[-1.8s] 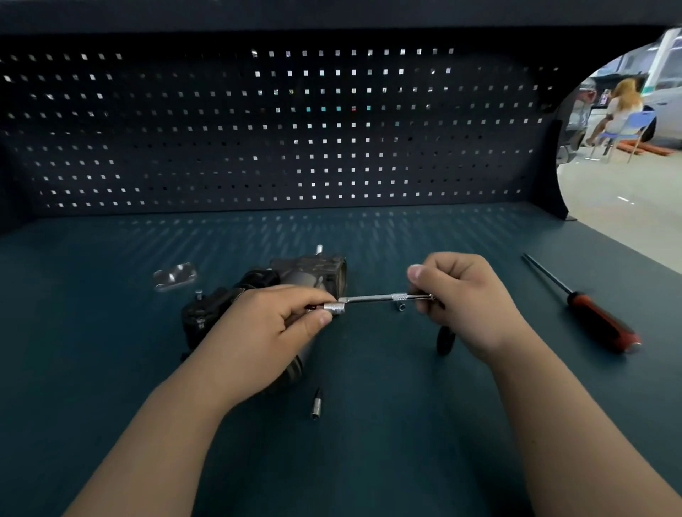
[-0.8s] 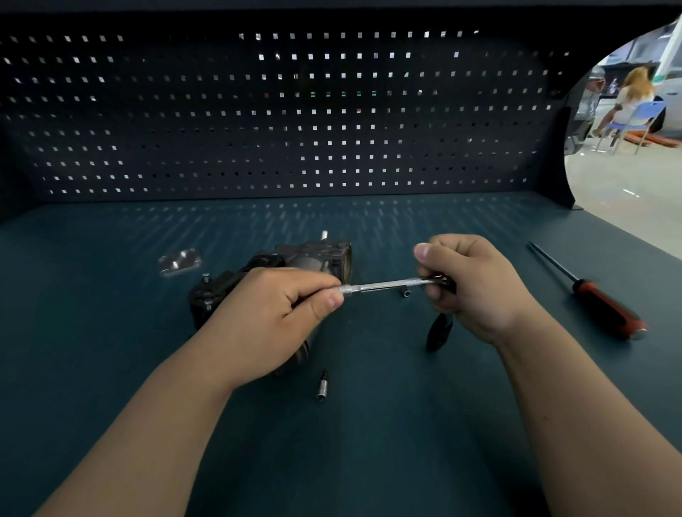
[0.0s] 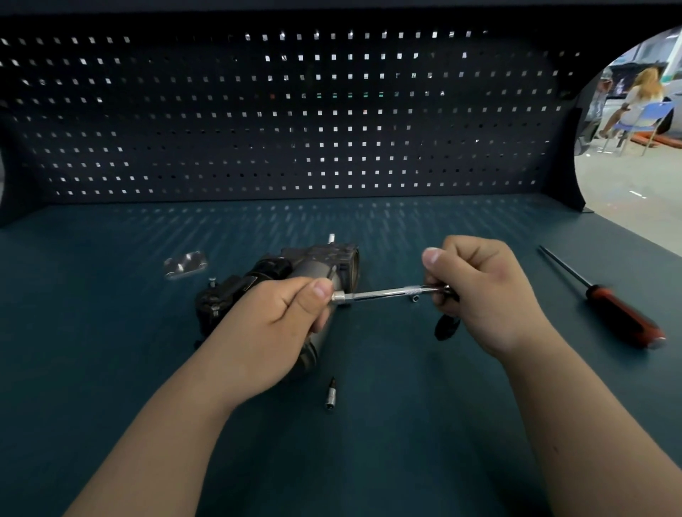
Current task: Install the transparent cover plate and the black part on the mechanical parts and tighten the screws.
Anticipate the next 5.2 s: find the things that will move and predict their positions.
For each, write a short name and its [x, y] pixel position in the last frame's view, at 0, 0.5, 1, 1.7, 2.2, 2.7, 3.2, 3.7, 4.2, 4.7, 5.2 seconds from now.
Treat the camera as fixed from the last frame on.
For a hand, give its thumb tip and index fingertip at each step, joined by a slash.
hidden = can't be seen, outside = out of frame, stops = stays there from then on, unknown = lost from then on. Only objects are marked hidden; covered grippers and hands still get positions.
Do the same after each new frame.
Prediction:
ratchet wrench with black handle and extension bar: [441, 289] [443, 288] [427, 294] [448, 302] [459, 306] [478, 283] [440, 310] [440, 320] [426, 327] [408, 310] [317, 225]
chrome bit socket with black tip: [337, 297] [340, 301] [331, 303] [362, 336] [360, 357] [359, 376] [324, 389] [326, 390] [337, 393] [301, 343] [226, 258]
left hand: [327, 277]/[315, 330] [334, 268]/[310, 337] [330, 286]/[306, 341] [368, 340]/[345, 362] [388, 342]/[338, 375] [360, 361]/[331, 418] [342, 379]/[303, 415] [347, 381]/[304, 416] [347, 358]/[311, 420] [288, 311]/[273, 380] [213, 331]/[219, 317]
right hand: [426, 253]/[450, 288] [437, 250]/[464, 288] [415, 255]/[450, 292] [414, 261]/[439, 295] [419, 266]/[451, 303] [455, 234]/[475, 274] [414, 261]/[449, 302] [413, 270]/[451, 306] [391, 283]/[440, 306] [368, 279]/[401, 301] [309, 210]/[305, 200]

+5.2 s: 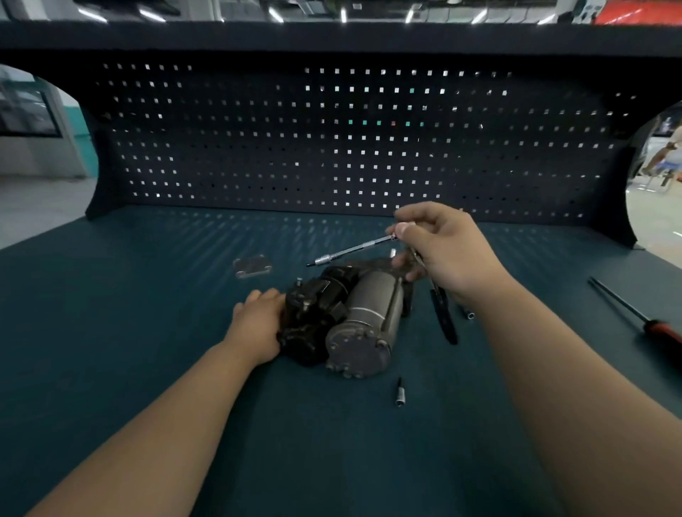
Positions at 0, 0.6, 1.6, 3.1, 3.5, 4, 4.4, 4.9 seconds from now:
ratchet wrench with black handle and extension bar: [403, 239] [336, 187] [330, 196] [374, 174] [394, 176] stops
chrome bit socket with black tip: [321, 261] [303, 257] [301, 263] hidden hidden hidden hidden hidden
left hand: [282, 327]/[289, 315] [278, 274]/[294, 273] [289, 277]/[303, 275] [354, 211]/[362, 221] [351, 208]/[357, 230] [356, 210]/[366, 228] [352, 209]/[362, 226] [352, 210]/[361, 228]
right hand: [396, 226]/[395, 217] [323, 173]/[322, 176] [313, 177]/[316, 185] [349, 141]/[336, 158] [370, 145]/[347, 143] [359, 142]/[336, 152] [372, 145]/[343, 150] [359, 146]/[339, 154]

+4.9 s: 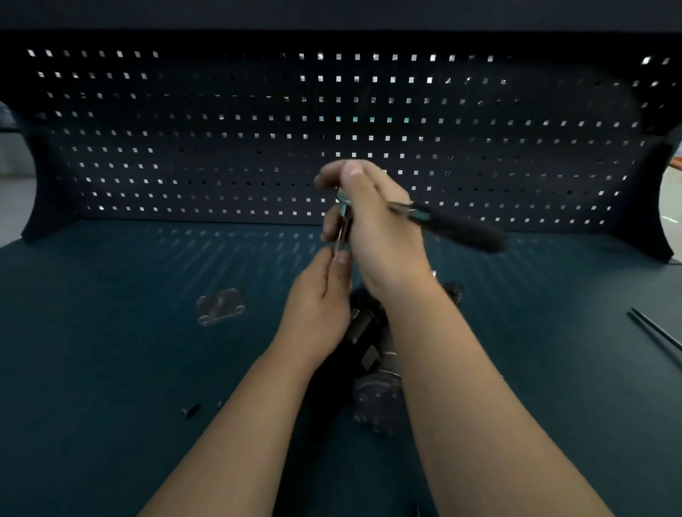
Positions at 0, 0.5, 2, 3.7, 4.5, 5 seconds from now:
ratchet wrench with black handle and extension bar: [399, 208] [391, 218] [411, 209] [378, 223] [377, 219] [405, 209]
left hand: [342, 252]/[354, 276] [338, 253]/[351, 275] [342, 246]/[349, 287] [343, 253]/[356, 281] [316, 245]/[350, 285] [351, 256]/[354, 292]
right hand: [349, 168]/[320, 181] [343, 183]/[343, 162] [364, 165]/[324, 176] [337, 176]/[318, 186] [342, 175]/[327, 177] [382, 168]/[343, 179]

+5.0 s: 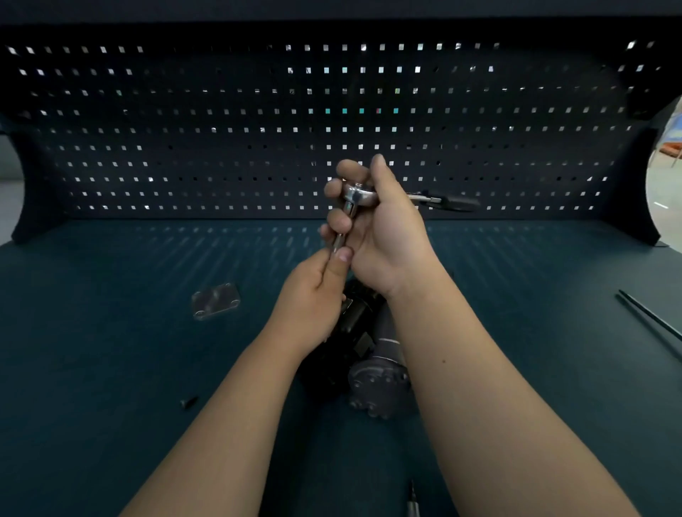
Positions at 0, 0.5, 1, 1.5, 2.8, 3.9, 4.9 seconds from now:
ratchet wrench with black handle and extension bar: [394, 197] [375, 217] [398, 194] [371, 216] [371, 211] [375, 210] [375, 206]
left hand: [343, 246]/[346, 281] [343, 251]/[349, 276] [339, 247]/[343, 283] [338, 251]/[336, 280] [340, 250]/[344, 283] [338, 243]/[344, 268] [330, 240]/[340, 274]
right hand: [370, 157]/[331, 169] [336, 170]/[319, 172] [363, 155]/[313, 179] [328, 168]/[326, 151] [334, 182]/[314, 174] [335, 173]/[326, 177] [328, 175]/[317, 169]

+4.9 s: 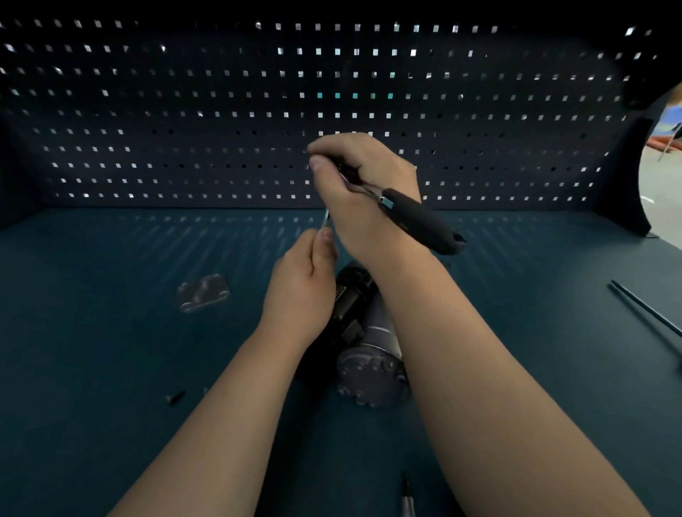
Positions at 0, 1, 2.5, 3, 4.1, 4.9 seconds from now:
ratchet wrench with black handle and extension bar: [370, 192] [381, 197] [360, 169] [375, 193] [382, 184] [375, 188]
left hand: [323, 228]/[333, 264] [326, 227]/[339, 258] [316, 219]/[321, 265] [320, 235]/[341, 260] [256, 223]/[305, 240] [243, 228]/[312, 244]
right hand: [320, 158]/[308, 152] [330, 155]/[324, 142] [286, 155]/[313, 178] [325, 164]/[334, 180] [315, 175]/[313, 168] [322, 158]/[328, 183]

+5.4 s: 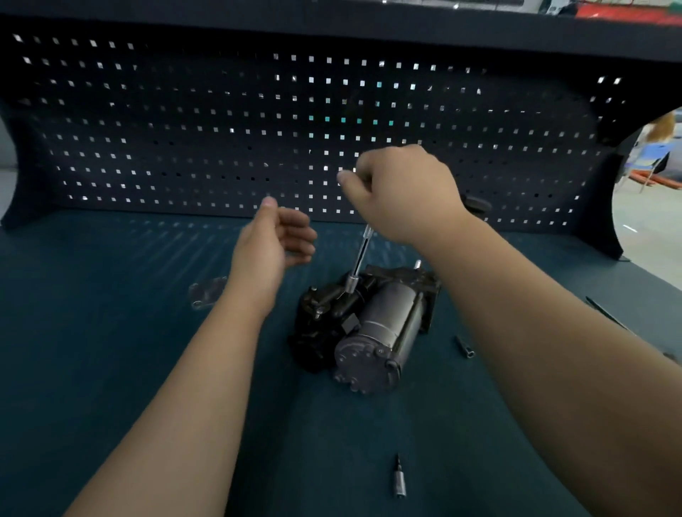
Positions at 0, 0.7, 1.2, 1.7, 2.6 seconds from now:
ratchet wrench with black handle and extension bar: [389, 203] [387, 224] [375, 221] [354, 219] [365, 199]
chrome bit socket with black tip: [351, 285] [346, 291] [330, 289] [323, 297] hidden
left hand: [268, 200]/[307, 226] [311, 279]/[318, 283] [312, 277]/[314, 282] [309, 264]/[320, 284] [328, 243]/[335, 278]
right hand: [342, 163]/[378, 195] [364, 183]/[392, 214] [346, 177]/[375, 209] [291, 201]/[324, 216] [346, 300]/[357, 310]

